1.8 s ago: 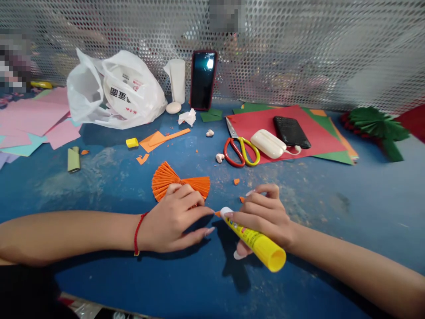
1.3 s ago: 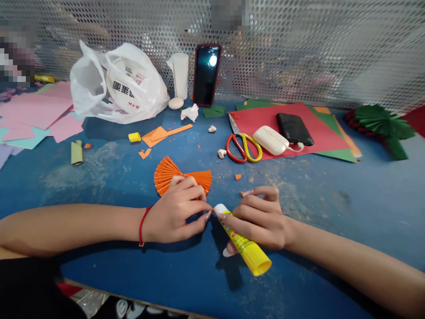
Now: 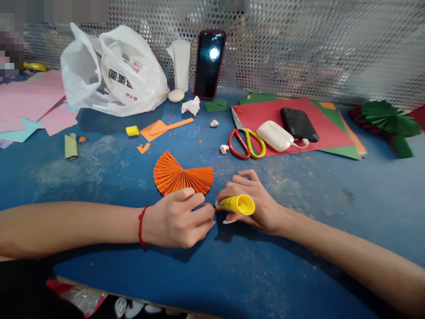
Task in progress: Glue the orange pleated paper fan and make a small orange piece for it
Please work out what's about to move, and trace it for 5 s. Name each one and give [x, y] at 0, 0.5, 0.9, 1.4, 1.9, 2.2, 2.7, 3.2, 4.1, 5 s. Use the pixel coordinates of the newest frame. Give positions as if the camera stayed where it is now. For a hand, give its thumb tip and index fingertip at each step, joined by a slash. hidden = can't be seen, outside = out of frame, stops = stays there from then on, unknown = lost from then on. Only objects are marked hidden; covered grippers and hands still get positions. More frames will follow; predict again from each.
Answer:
yellow glue stick: [234, 205] [228, 208] [231, 206] [231, 204] [240, 199] [235, 209] [233, 212] [232, 212] [250, 215] [255, 199]
left hand: [213, 220]/[206, 218] [213, 224]/[206, 223] [213, 221]/[209, 216] [212, 221]/[210, 214] [212, 222]/[215, 214] [210, 224]/[211, 216] [211, 226]/[208, 218] [212, 226]/[207, 219] [212, 221]/[208, 215] [212, 214]/[208, 212]
right hand: [223, 220]/[219, 204] [219, 212]/[217, 205] [221, 209]/[220, 206] [222, 209]/[221, 206] [226, 208]/[225, 202] [224, 215]/[220, 206] [221, 213]/[221, 206] [223, 214]/[220, 206] [232, 207]/[229, 215] [223, 206]/[233, 194]

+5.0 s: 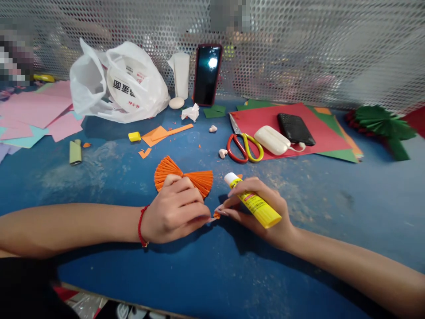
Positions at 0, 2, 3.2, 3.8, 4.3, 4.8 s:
yellow glue stick: [252, 201] hidden [237, 178] stops
orange pleated paper fan: [183, 179] [189, 188] [190, 183] [194, 181] [192, 184] [191, 185]
small orange paper piece: [216, 215] hidden [212, 184] stops
left hand: [211, 217]/[207, 215] [193, 185]/[199, 180] [198, 200]/[204, 185] [201, 180]/[204, 180] [204, 179]/[206, 182] [205, 184]/[205, 185]

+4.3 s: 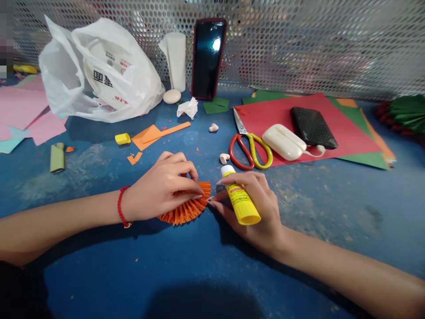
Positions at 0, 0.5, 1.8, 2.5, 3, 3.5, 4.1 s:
yellow glue stick: [240, 196] [239, 198] [239, 197] [246, 193] [239, 202] [237, 203] [243, 204]
left hand: [199, 194]/[202, 196] [201, 201]/[201, 200] [200, 190]/[201, 197] [199, 189]/[197, 197] [196, 191]/[200, 197] [198, 195]/[202, 200] [200, 229]/[212, 211]
right hand: [214, 197]/[221, 184] [214, 198]/[220, 186] [215, 196]/[218, 184] [217, 202]/[226, 182] [216, 202]/[218, 190] [221, 202]/[218, 190] [223, 202]/[227, 192]

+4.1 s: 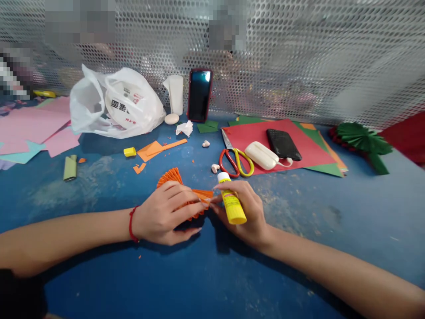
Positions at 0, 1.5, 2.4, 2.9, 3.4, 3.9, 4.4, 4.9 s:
yellow glue stick: [230, 199] [234, 187] [239, 196] [231, 214] [224, 221] [237, 226] [212, 212] [215, 206]
orange pleated paper fan: [185, 196] [182, 191] [180, 196] [167, 189] stops
small orange paper piece: hidden hidden [225, 207] [200, 220] stops
left hand: [197, 223]/[207, 206] [182, 223]/[195, 220] [181, 217]/[185, 218] [182, 234]/[195, 220] [187, 240]/[200, 223] stops
right hand: [216, 200]/[217, 189] [216, 198]/[224, 182] [233, 202]/[225, 193] [229, 228]/[218, 215] [225, 230]/[209, 221] [215, 233]/[212, 205] [201, 225]/[204, 219] [202, 218]/[205, 216]

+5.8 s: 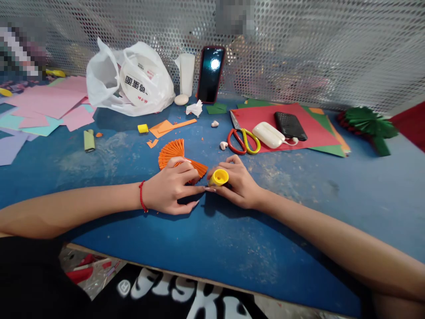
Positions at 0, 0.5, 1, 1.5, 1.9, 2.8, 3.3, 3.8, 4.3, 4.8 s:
yellow glue stick: [218, 178] [218, 176] [233, 197] [228, 201] [234, 184] [225, 175] [216, 178] [217, 179] [226, 171] [232, 166]
left hand: [197, 201]/[206, 191] [197, 201]/[207, 190] [203, 187]/[204, 184] [204, 187]/[205, 188] [202, 183]/[203, 186] [202, 198]/[205, 189] [201, 196]/[203, 190] [201, 196]/[201, 191] [204, 192]/[200, 190] [202, 182]/[207, 180]
right hand: [210, 186]/[211, 184] [210, 185]/[211, 183] [215, 201]/[211, 182] [209, 205]/[208, 188] [215, 185]/[217, 172] [214, 185]/[215, 183] [209, 189]/[210, 185] [210, 189]/[209, 186] [214, 183]/[215, 182] [224, 173]/[215, 174]

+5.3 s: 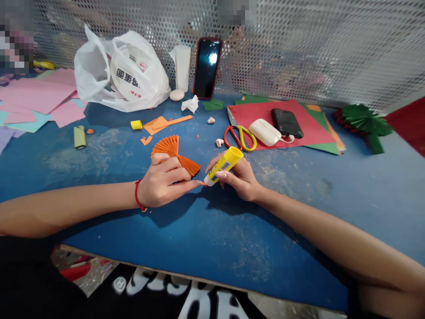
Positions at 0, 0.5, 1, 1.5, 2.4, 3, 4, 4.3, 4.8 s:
yellow glue stick: [224, 166] [237, 162] [235, 166] [237, 162] [236, 161] [236, 159] [237, 158] [240, 175] [227, 186]
orange pleated paper fan: [173, 157] [173, 157] [173, 157] [173, 157] [179, 166] [175, 175] [173, 188] stops
small orange paper piece: [204, 184] [199, 175] [199, 175] [202, 169] [202, 169] [203, 168] [204, 167] [206, 181] [202, 192]
left hand: [198, 183]/[196, 184] [196, 176]/[196, 176] [196, 176]/[197, 175] [194, 182]/[199, 168] [187, 169]/[194, 147] [176, 148]/[179, 148] [170, 201]/[184, 179] [174, 207]/[184, 180] [181, 203]/[183, 178]
right hand: [215, 174]/[210, 175] [216, 172]/[221, 169] [208, 174]/[217, 172] [209, 171]/[223, 169] [209, 168]/[222, 166] [209, 167]/[222, 164] [211, 166]/[224, 163] [213, 180]/[223, 178] [210, 189]/[214, 192]

